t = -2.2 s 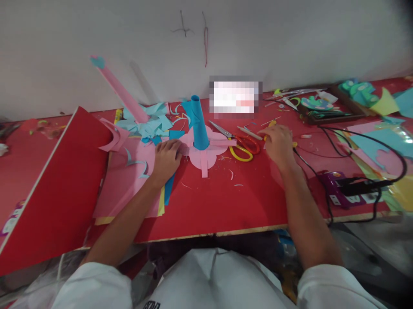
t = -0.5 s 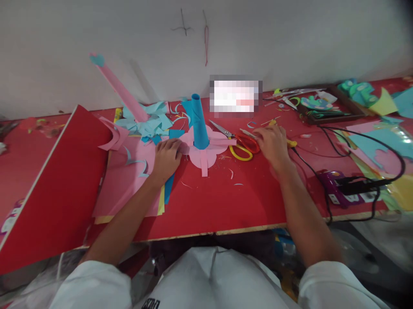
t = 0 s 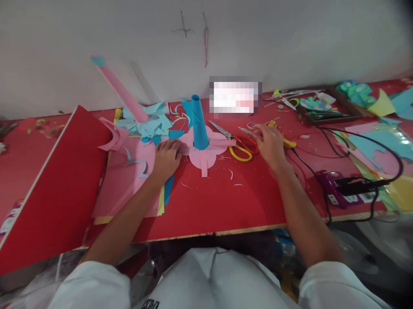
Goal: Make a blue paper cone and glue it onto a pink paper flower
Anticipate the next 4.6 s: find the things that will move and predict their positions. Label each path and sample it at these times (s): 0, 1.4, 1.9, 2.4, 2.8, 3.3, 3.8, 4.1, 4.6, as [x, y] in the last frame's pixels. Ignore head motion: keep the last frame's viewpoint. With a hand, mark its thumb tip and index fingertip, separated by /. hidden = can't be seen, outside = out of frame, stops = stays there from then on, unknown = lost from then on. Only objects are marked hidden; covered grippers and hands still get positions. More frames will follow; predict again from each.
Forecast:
white pen: [252, 133] [217, 152] [217, 152] [216, 152] [216, 153] [217, 152] [221, 150] [218, 148] [214, 150]
left hand: [178, 151]/[183, 144] [190, 166]/[199, 161] stops
right hand: [257, 136]/[252, 128] [207, 151]/[204, 151] [207, 154]/[209, 154] [208, 154]/[210, 155] [208, 154]/[210, 155] [209, 155]/[210, 155] [207, 151]/[207, 153] [206, 151]/[208, 153] [204, 153]/[205, 155]

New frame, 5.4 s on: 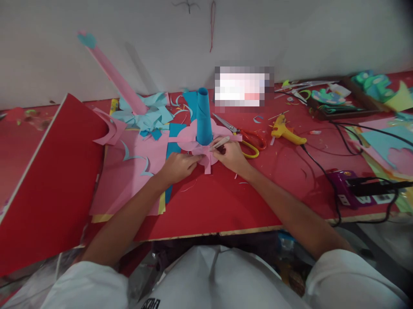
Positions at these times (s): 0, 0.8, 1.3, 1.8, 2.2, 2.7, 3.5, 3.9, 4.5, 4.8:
white pen: [220, 143] [218, 145] [218, 145] [220, 144] [218, 152] [218, 148] [225, 144] [223, 143] [220, 144] [219, 144]
right hand: [213, 151]/[211, 150] [208, 151]/[208, 151] [208, 152]/[208, 151] [209, 151]/[208, 151] [207, 157]/[204, 155] [211, 151]/[206, 151] [211, 147]/[212, 147] [209, 146]/[212, 149] stops

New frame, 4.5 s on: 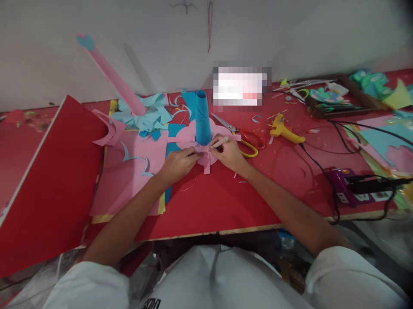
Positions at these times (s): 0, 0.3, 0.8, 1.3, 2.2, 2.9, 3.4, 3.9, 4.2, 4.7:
white pen: [219, 143] [218, 144] [219, 143] [220, 144] [219, 145] [216, 152] stops
left hand: [195, 157]/[204, 154] [195, 157]/[202, 156] [196, 158]/[202, 155] [193, 159]/[203, 159] [194, 160]/[201, 161] stops
right hand: [210, 147]/[212, 149] [206, 147]/[210, 150] [209, 148]/[212, 150] [208, 150]/[211, 152] [210, 153]/[214, 153] [207, 157]/[213, 160] [207, 161]/[212, 163] [208, 159]/[215, 161] stops

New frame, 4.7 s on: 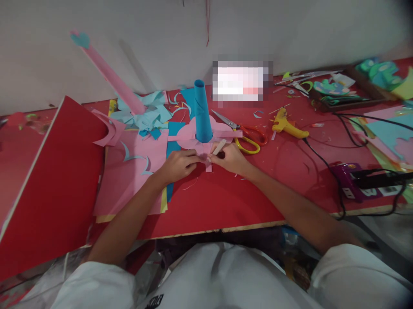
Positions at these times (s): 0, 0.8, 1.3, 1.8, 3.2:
blue paper cone on pink paper flower: [204, 133] [204, 133] [204, 133] [205, 131] [198, 128]
white pen: [217, 149] [217, 149] [218, 149] [241, 137] [255, 133]
left hand: [192, 160]/[202, 161] [192, 161]/[202, 162] [192, 161]/[202, 162] [205, 127]/[199, 98] [204, 122]/[200, 100]
right hand: [208, 155]/[215, 158] [208, 156]/[213, 158] [207, 155]/[211, 158] [225, 135]/[227, 141] [240, 128]/[241, 133]

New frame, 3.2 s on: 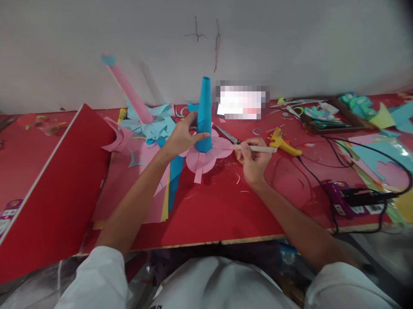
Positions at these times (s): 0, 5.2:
white pen: [256, 149] [224, 156]
right hand: [243, 143]/[243, 148] [216, 162]/[214, 162]

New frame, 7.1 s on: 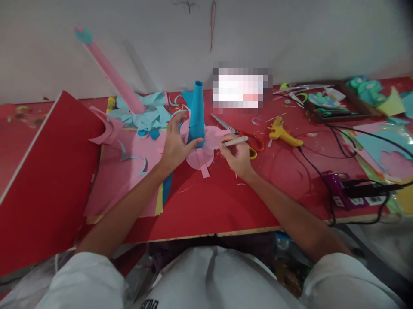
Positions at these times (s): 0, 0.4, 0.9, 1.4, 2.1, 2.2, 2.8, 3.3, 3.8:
white pen: [234, 142] [218, 150] [217, 150] [216, 150] [215, 152] [216, 151] [218, 151] [217, 151] [216, 158]
left hand: [201, 138]/[187, 115] [185, 155]/[192, 151] [187, 157]/[197, 154] [186, 157]/[196, 155] [186, 158]/[196, 156] [186, 158]/[196, 156] [187, 160]/[197, 159] stops
right hand: [219, 143]/[219, 147] [208, 149]/[204, 150] [206, 153]/[207, 153] [204, 152]/[207, 153] [203, 154]/[206, 155] [204, 154]/[207, 155] [206, 154]/[209, 156] [205, 155]/[209, 157] [205, 162]/[207, 164]

